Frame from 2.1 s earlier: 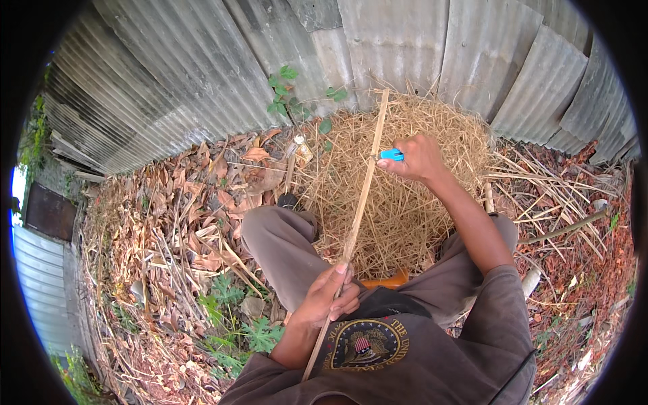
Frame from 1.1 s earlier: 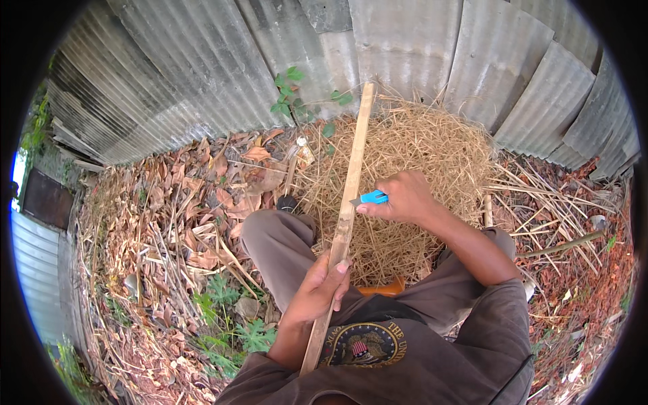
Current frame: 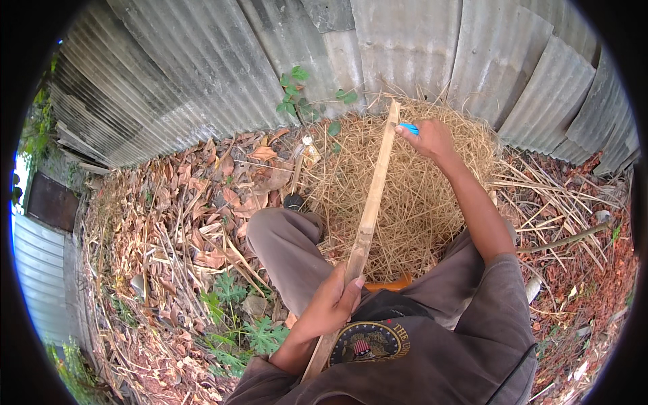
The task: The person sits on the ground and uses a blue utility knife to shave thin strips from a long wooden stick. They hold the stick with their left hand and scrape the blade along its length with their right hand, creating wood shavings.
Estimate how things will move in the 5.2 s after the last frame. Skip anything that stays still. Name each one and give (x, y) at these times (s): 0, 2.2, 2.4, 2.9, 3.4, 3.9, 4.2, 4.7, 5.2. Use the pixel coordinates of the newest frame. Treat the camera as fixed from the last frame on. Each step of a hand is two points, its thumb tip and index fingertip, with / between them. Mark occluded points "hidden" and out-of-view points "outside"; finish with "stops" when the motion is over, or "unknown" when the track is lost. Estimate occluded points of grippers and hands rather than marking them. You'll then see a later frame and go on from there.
long wooden stick: (362, 243) (382, 267) (355, 241) (364, 191) (352, 192) (352, 211) (359, 218) (363, 248) (345, 229)
blue utility knife: (410, 129) hidden hidden (415, 130) (384, 169) (381, 188) (387, 185) (422, 126) (373, 206)
left hand: (363, 281)/(363, 273) (358, 307)/(356, 276) (343, 269)/(347, 248) (350, 190)/(375, 191) (364, 191)/(366, 181) (363, 213)/(361, 198) (368, 221)/(364, 202) (365, 262)/(368, 241) (350, 241)/(352, 222)
right hand: (399, 125)/(422, 136) (449, 90)/(463, 118) (413, 106)/(427, 133) (398, 111)/(404, 126) (367, 178)/(394, 173) (366, 202)/(397, 193) (371, 203)/(400, 188) (413, 120)/(438, 141) (360, 220)/(393, 208)

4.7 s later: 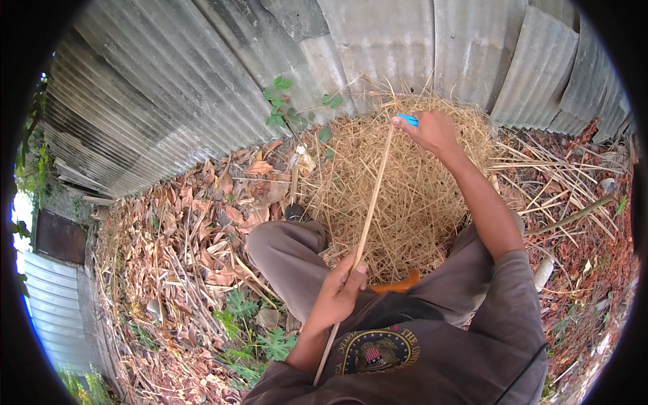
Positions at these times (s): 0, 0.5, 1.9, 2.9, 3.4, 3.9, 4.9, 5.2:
long wooden stick: (359, 253) (339, 237) (338, 252) (341, 243) (331, 254) (336, 246) (340, 249) (346, 250)
blue utility knife: (409, 120) (367, 210) (382, 179) (376, 165) (412, 126) (361, 211) (368, 163) (379, 145)
left hand: (362, 267)/(364, 245) (344, 248)/(346, 228) (336, 268)/(341, 249) (347, 264)/(337, 242) (328, 269)/(344, 252) (333, 254)/(341, 236) (338, 260)/(348, 246) (342, 266)/(353, 250)
right hand: (398, 117)/(427, 133) (353, 226)/(387, 208) (365, 185)/(401, 184) (361, 179)/(390, 164) (390, 123)/(419, 143) (349, 234)/(380, 211) (353, 179)/(383, 166) (363, 148)/(394, 145)

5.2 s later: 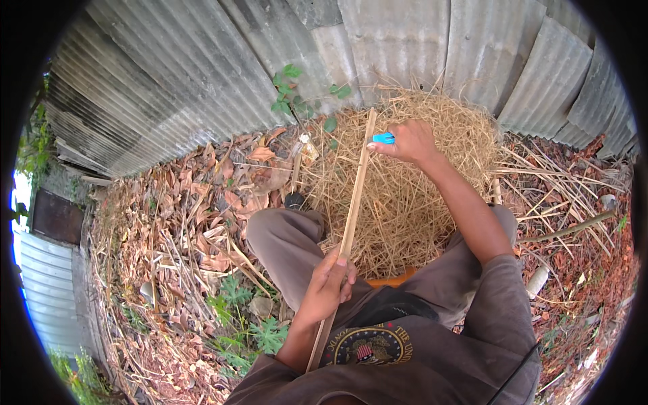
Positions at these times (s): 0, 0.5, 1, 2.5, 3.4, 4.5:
long wooden stick: (346, 243) (334, 244) (336, 242) (340, 247) (375, 259) (360, 259)
blue utility knife: (386, 139) (388, 164) (363, 201) (370, 219) (453, 105) (410, 137)
left hand: (342, 259)/(353, 243) (332, 262)/(332, 239) (339, 253)/(339, 232) (339, 262)/(352, 250) (352, 288)/(368, 294) (344, 261)/(355, 287)
right hand: (370, 140)/(401, 140) (369, 171)/(402, 175) (352, 217)/(382, 193) (355, 238)/(386, 217) (428, 95)/(450, 121) (386, 141)/(416, 151)

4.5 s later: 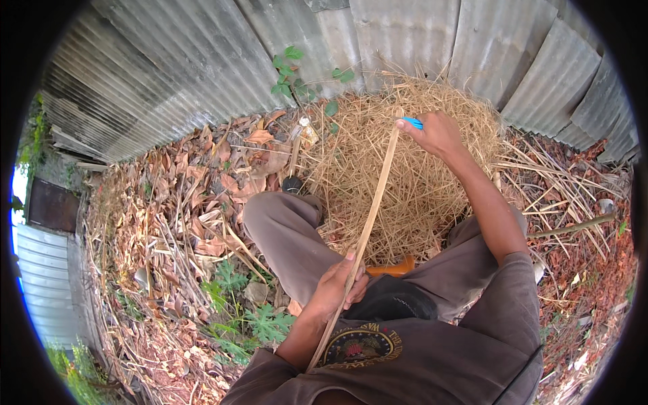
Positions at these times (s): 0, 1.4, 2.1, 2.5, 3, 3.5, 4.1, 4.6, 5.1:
long wooden stick: (361, 246) (341, 238) (347, 237) (355, 240) (333, 231) (334, 232) (348, 242) (335, 235) (338, 233)
blue utility knife: (414, 124) (370, 203) (386, 154) (404, 123) (421, 118) (368, 200) (400, 122) (377, 170) (368, 187)
left hand: (346, 248)/(356, 275) (330, 242)/(339, 264) (334, 240)/(343, 263) (341, 250)/(349, 274) (318, 244)/(338, 263) (341, 248)/(344, 252) (347, 252)/(353, 264) (329, 247)/(339, 259) (330, 238)/(343, 253)
right hand: (390, 126)/(420, 139) (352, 221)/(388, 209) (364, 174)/(395, 166) (387, 130)/(416, 134) (401, 116)/(425, 133) (355, 218)/(383, 201) (385, 125)/(410, 132) (361, 174)/(389, 178) (353, 206)/(381, 186)

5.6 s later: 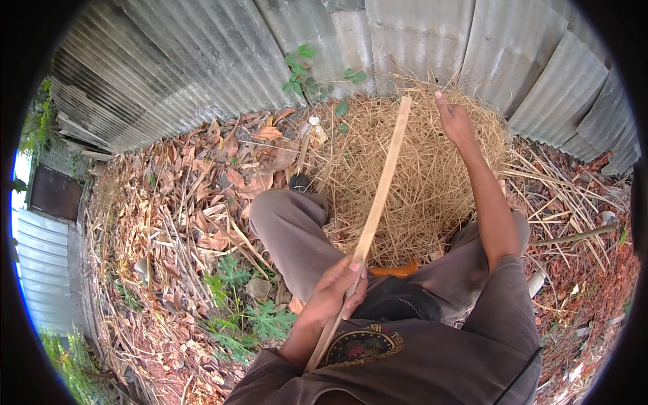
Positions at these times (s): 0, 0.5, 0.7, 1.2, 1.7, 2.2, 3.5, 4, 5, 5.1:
long wooden stick: (366, 241) (341, 232) (340, 229) (346, 229) (347, 232) (376, 254) (348, 229) (356, 230) (341, 227) (341, 227)
blue utility knife: (374, 196) (371, 205) (368, 198) (381, 171) (386, 155) hidden (379, 186) (400, 147) (377, 198) (375, 199)
left hand: (355, 263)/(364, 278) (347, 245)/(349, 246) (349, 239)/(349, 243) (354, 238)/(352, 244) (353, 243)/(353, 250) (372, 275)/(372, 281) (347, 234)/(354, 249) (353, 237)/(358, 254) (343, 237)/(350, 242) (344, 238)/(348, 244)
right hand: (430, 96)/(445, 127) (357, 224)/(386, 206) (357, 217)/(384, 196) (366, 187)/(392, 169) (373, 166)/(398, 155) (439, 97)/(451, 127) (363, 203)/(393, 189) (382, 159)/(410, 150) (361, 214)/(394, 203) (359, 216)/(393, 204)

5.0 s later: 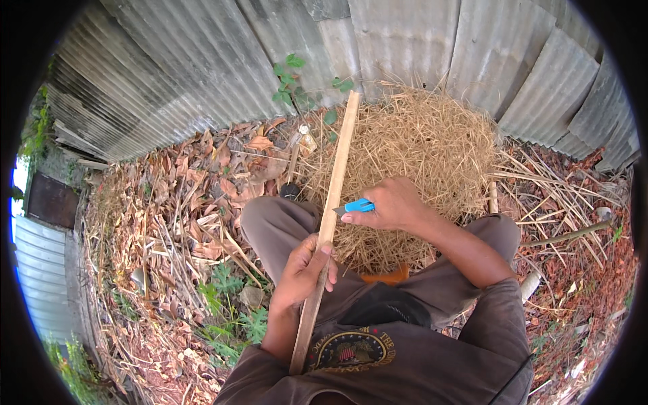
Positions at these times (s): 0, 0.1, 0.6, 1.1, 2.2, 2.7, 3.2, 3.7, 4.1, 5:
long wooden stick: (326, 234) (325, 234) (325, 236) (344, 249) (336, 248) (327, 248) (326, 244) (344, 254) (333, 242) (336, 241)
blue utility knife: (361, 206) (360, 206) (359, 194) (411, 119) (375, 162) (355, 205) (359, 184) (421, 115) (365, 191) (360, 193)
left hand: (328, 244)/(335, 249) (329, 245)/(333, 251) (328, 241)/(332, 249) (344, 268)/(347, 277) (342, 260)/(341, 258) (333, 255)/(328, 251) (332, 251)/(326, 244) (341, 273)/(341, 267) (328, 249)/(345, 251) (336, 248)/(347, 252)
right hand: (346, 221)/(380, 210) (344, 224)/(379, 211) (346, 211)/(371, 188) (402, 115)/(426, 131) (357, 176)/(390, 177) (341, 220)/(374, 209) (345, 201)/(372, 182) (405, 106)/(428, 130) (348, 201)/(383, 196) (350, 214)/(372, 184)

